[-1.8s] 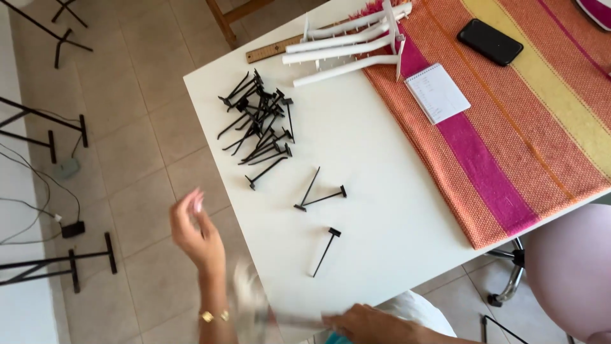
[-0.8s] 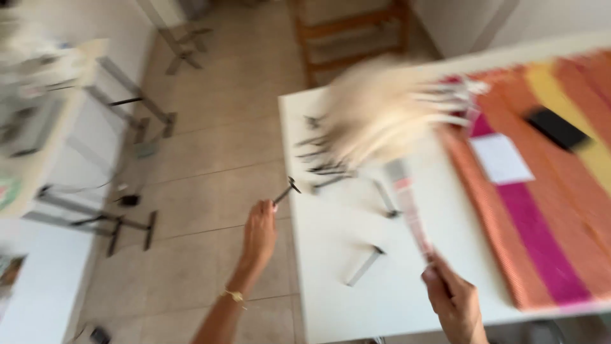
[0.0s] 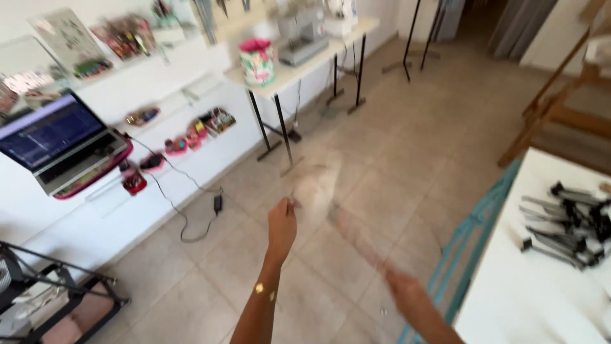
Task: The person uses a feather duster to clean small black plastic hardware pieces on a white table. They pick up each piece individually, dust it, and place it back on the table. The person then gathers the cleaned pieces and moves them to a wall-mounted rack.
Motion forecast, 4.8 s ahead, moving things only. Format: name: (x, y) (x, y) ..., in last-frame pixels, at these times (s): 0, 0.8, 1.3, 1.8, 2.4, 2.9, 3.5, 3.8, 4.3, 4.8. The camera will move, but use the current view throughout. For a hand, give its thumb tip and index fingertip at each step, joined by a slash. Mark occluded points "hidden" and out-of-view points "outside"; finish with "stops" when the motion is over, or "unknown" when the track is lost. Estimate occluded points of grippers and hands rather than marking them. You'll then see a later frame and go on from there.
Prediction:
feather duster with red handle: (325, 196) (334, 172) (311, 199) (320, 197) (409, 127) (407, 141) (582, 191) outside hidden hidden
black slatwall hook: hidden hidden hidden hidden (315, 178) (329, 178) (401, 209) (517, 270) (550, 263) (550, 263)
black slatwall hook: outside outside outside outside outside outside outside outside outside (541, 211)
left hand: (288, 197)/(299, 209) (297, 198)/(295, 203) (301, 203)/(296, 212) (308, 212)/(308, 218) (302, 198)/(304, 200) (312, 201)/(315, 195) (377, 224)/(383, 219) (478, 271)/(478, 271) (572, 315)/(595, 318) (490, 239)/(496, 242)
right hand: (396, 270)/(388, 259) (388, 268)/(387, 245) (409, 266)/(402, 245) (420, 247)/(408, 224) (436, 235)/(429, 222) (437, 254)/(431, 237) (547, 296)/(545, 279) outside unknown

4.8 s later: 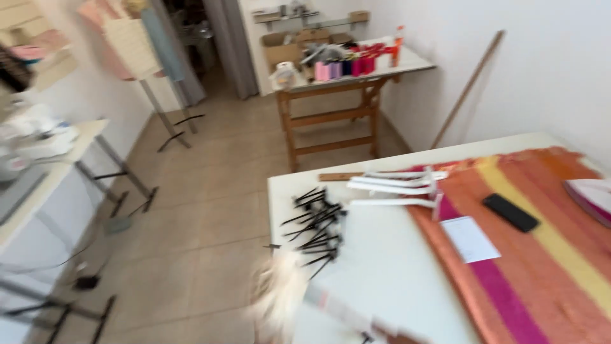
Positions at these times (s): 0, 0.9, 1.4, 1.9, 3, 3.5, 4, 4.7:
feather duster with red handle: hidden outside outside outside outside outside (353, 234) (385, 260)
black slatwall hook: (273, 250) outside outside outside outside outside (278, 327) (315, 289)
black slatwall hook: (366, 337) (366, 337) (366, 337) (366, 337) (366, 337) (366, 337) (366, 337) outside
left hand: (279, 281)/(286, 278) outside outside outside outside outside outside outside

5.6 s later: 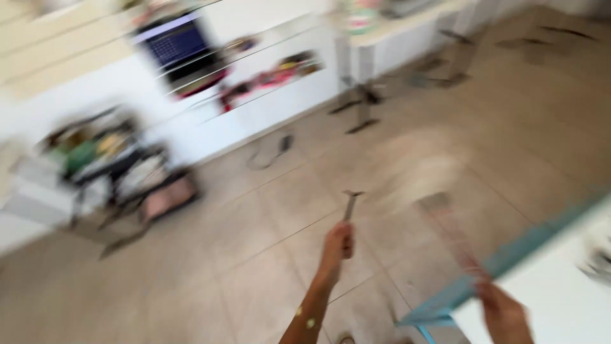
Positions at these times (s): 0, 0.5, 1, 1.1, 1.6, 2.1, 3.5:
feather duster with red handle: (425, 186) (402, 180) (377, 173) (311, 230) (312, 214) (344, 203) outside
black slatwall hook: (350, 207) (272, 223) (301, 208) (310, 197) hidden hidden outside
left hand: (347, 231)/(344, 234) (286, 233)/(294, 235) (305, 231)/(312, 226) (311, 228)/(312, 211) (320, 222)/(313, 231) (322, 195)/(324, 194) (560, 270)/(579, 274)

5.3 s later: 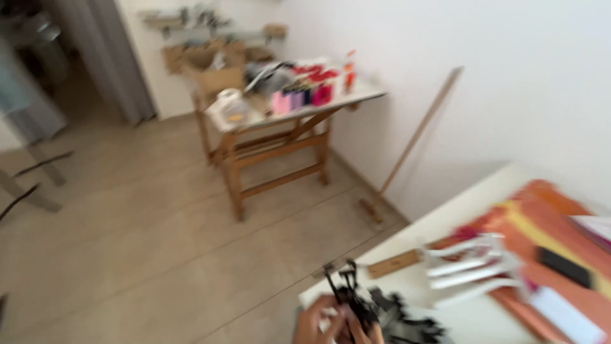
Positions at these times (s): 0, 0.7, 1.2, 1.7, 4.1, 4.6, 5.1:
bunch of black slatwall hooks: (351, 298) (175, 159) (109, 81) (161, 35) hidden (274, 6) (249, 61)
black slatwall hook: hidden (127, 154) (97, 91) (153, 44) outside outside (209, 47)
left hand: (344, 308)/(346, 301) (112, 150)/(122, 155) (86, 86)/(92, 95) (145, 39)/(148, 38) outside outside (232, 44)/(227, 52)
right hand: (349, 315)/(352, 307) (172, 153)/(169, 159) (106, 83)/(103, 84) (155, 37)/(159, 41) unknown

